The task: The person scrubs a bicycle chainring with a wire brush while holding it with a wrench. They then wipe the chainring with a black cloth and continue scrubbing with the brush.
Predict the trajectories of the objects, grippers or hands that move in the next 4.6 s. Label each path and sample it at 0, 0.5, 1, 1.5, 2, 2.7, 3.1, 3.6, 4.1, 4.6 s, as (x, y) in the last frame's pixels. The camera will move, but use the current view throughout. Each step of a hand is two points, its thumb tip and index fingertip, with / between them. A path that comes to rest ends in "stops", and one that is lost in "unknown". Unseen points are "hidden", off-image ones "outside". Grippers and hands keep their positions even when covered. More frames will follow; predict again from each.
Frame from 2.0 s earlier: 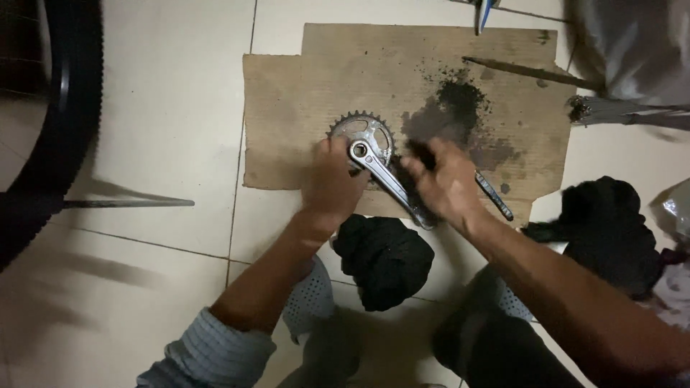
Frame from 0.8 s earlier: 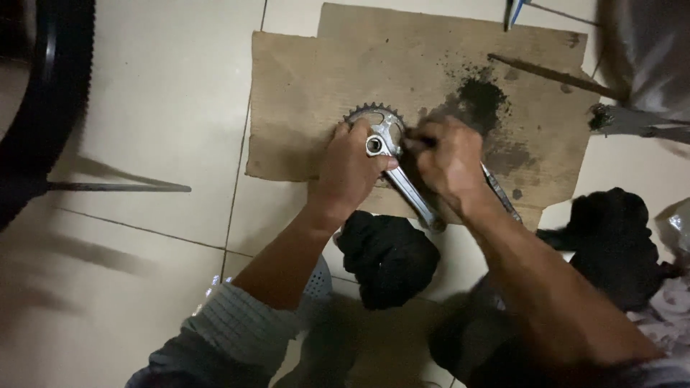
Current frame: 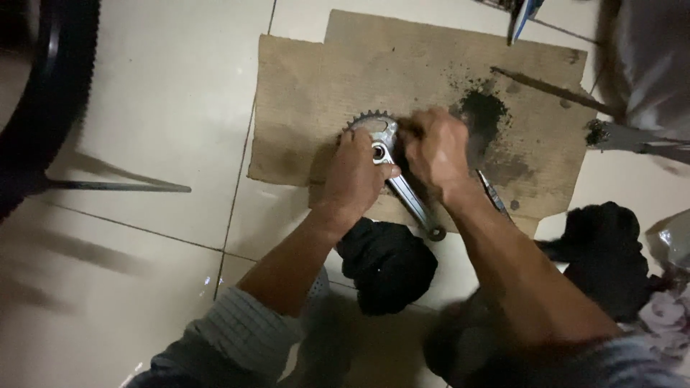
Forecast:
dark steel wool scrubber: (409, 133) (412, 135) (394, 117) (384, 112) (399, 118) (480, 175) (446, 170) (432, 158) (437, 151) (431, 131)
left hand: (399, 169)/(370, 147) (398, 170)/(369, 150) (396, 168)/(369, 148) (394, 170)/(367, 148) (398, 171)/(366, 146) (398, 192)/(383, 171) (396, 171)/(387, 138) stops
right hand: (407, 140)/(407, 125) (407, 140)/(411, 133) (399, 125)/(398, 110) (395, 126)/(390, 111) (396, 122)/(391, 109) (466, 169)/(472, 160) (432, 166)/(437, 161) (417, 153)/(427, 155) (428, 151)/(436, 146) (423, 135)/(428, 125)

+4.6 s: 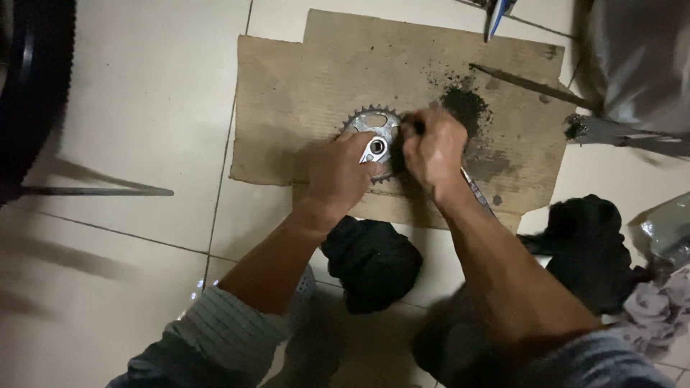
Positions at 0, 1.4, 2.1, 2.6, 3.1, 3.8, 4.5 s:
silver crank arm with chainring: (371, 154) (372, 152) (372, 153) (348, 151) (337, 158) (361, 144) (357, 144)
dark steel wool scrubber: (413, 128) (397, 111) (435, 145) (428, 144) (425, 142) (418, 158) (399, 128)
left hand: (378, 165)/(373, 138) (379, 163)/(375, 136) (376, 166)/(373, 140) (347, 162)/(352, 135) (341, 169)/(341, 144) (359, 156)/(374, 133) (367, 154)/(377, 138)
right hand: (406, 133)/(411, 123) (398, 116)/(402, 110) (426, 142)/(437, 139) (420, 132)/(432, 134) (423, 138)/(438, 135) (406, 165)/(420, 146) (396, 125)/(402, 120)

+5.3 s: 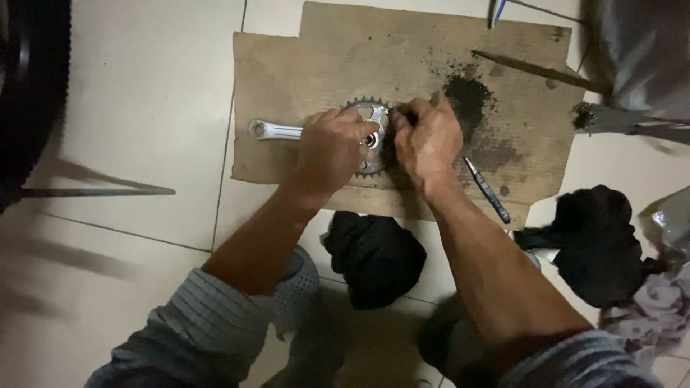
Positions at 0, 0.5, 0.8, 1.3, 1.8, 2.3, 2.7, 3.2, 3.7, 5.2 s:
dark steel wool scrubber: (402, 120) (399, 127) (400, 144) (397, 120) (401, 138) (427, 173) (449, 170) (437, 158) (422, 146) (410, 124)
left hand: (365, 148)/(376, 130) (362, 150)/(365, 131) (361, 146)/(366, 132) (367, 133)/(362, 134) (364, 144)/(366, 133) (365, 152)/(349, 160) (355, 125)/(354, 142) (373, 135)/(357, 141) (378, 133)/(351, 134) (369, 144)/(350, 125)
right hand: (395, 116)/(404, 109) (383, 131)/(384, 123) (389, 153)/(385, 143) (387, 125)/(388, 114) (390, 150)/(382, 144) (397, 179)/(408, 169) (425, 189)/(428, 160) (413, 177)/(418, 153) (404, 150)/(406, 139) (388, 137)/(394, 123)

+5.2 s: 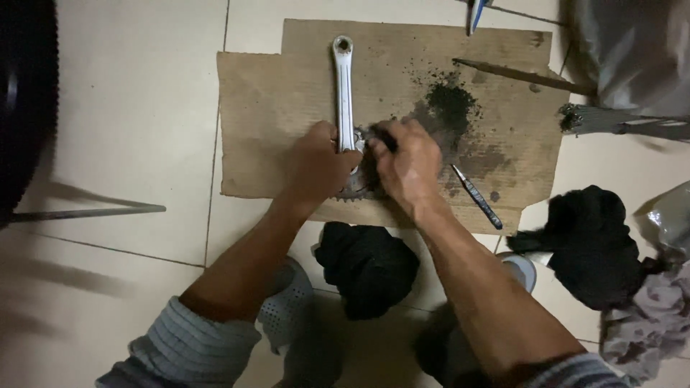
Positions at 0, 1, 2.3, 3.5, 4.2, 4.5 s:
dark steel wool scrubber: (381, 138) (375, 138) (475, 196) stops
thin black-handled scraping tool: (478, 197) (478, 197) (444, 167) (385, 160) stops
left hand: (355, 155)/(336, 136) (357, 153)/(337, 151) (364, 166)/(338, 159) (366, 170)/(340, 160) (369, 168)/(341, 162) (373, 169)/(346, 166)
right hand: (374, 147)/(380, 133) (376, 150)/(378, 147) (440, 188)/(451, 177) (390, 172)/(385, 168) stops

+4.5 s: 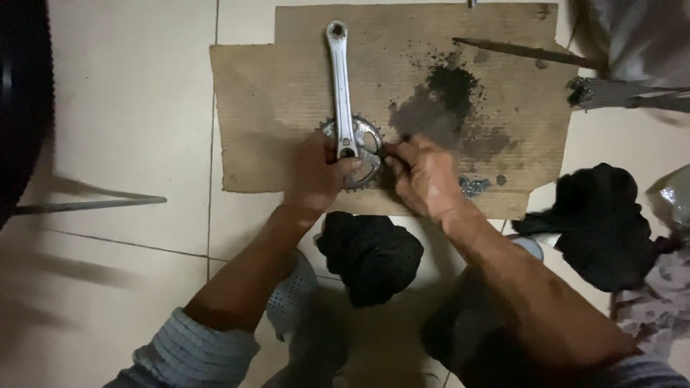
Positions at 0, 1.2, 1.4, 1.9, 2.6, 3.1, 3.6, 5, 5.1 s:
silver crank arm with chainring: (347, 144) (349, 144) (347, 145) (349, 144) (348, 145) (349, 141) (358, 136) (348, 164) (345, 165)
thin black-handled scraping tool: (388, 151) (393, 151) (392, 153) (389, 160) (392, 163) (417, 146) (466, 154) (486, 243) (491, 230)
left hand: (373, 160)/(346, 158) (366, 163)/(338, 154) (373, 153)/(340, 149) (371, 160)/(341, 146) (367, 162)/(340, 153) (365, 141)/(337, 129) (355, 139)/(361, 135) (342, 202)/(363, 212) (333, 202)/(352, 209)
right hand: (388, 161)/(388, 158) (400, 161)/(400, 157) (399, 162)/(399, 158) (398, 164)/(402, 164) (398, 173)/(401, 170) (422, 157)/(418, 147) (429, 91)/(446, 122) (474, 249)/(469, 216) (488, 232)/(479, 200)

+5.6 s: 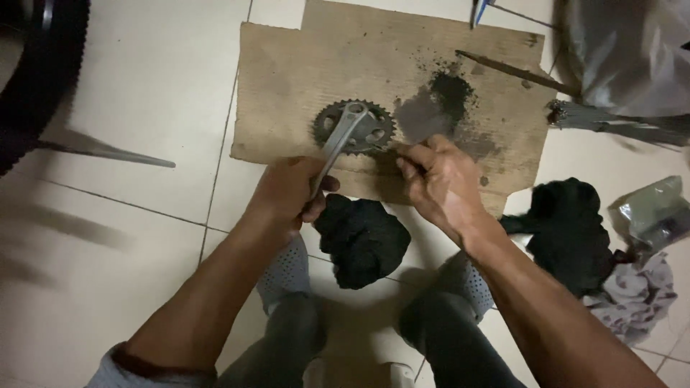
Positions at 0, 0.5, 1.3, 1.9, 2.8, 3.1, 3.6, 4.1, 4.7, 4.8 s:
thin black-handled scraping tool: (398, 154) (383, 131) (373, 128) (387, 137) (383, 132) (384, 119) (378, 131) (381, 138) (377, 133) (376, 141)
left hand: (326, 153)/(337, 177) (316, 147)/(331, 157) (308, 140)/(320, 156) (315, 147)/(327, 153) (305, 147)/(330, 158) (325, 152)/(337, 156) (313, 143)/(329, 167) (315, 149)/(333, 173) (312, 154)/(331, 163) (310, 150)/(325, 157)
right hand: (402, 162)/(396, 156) (395, 147)/(400, 149) (385, 148)/(382, 140) (404, 161)/(401, 154) (399, 152)/(392, 144) (393, 165)/(395, 146) (391, 156)/(387, 143) (393, 157)/(388, 145) (384, 155)/(384, 151) (389, 167)/(388, 152)

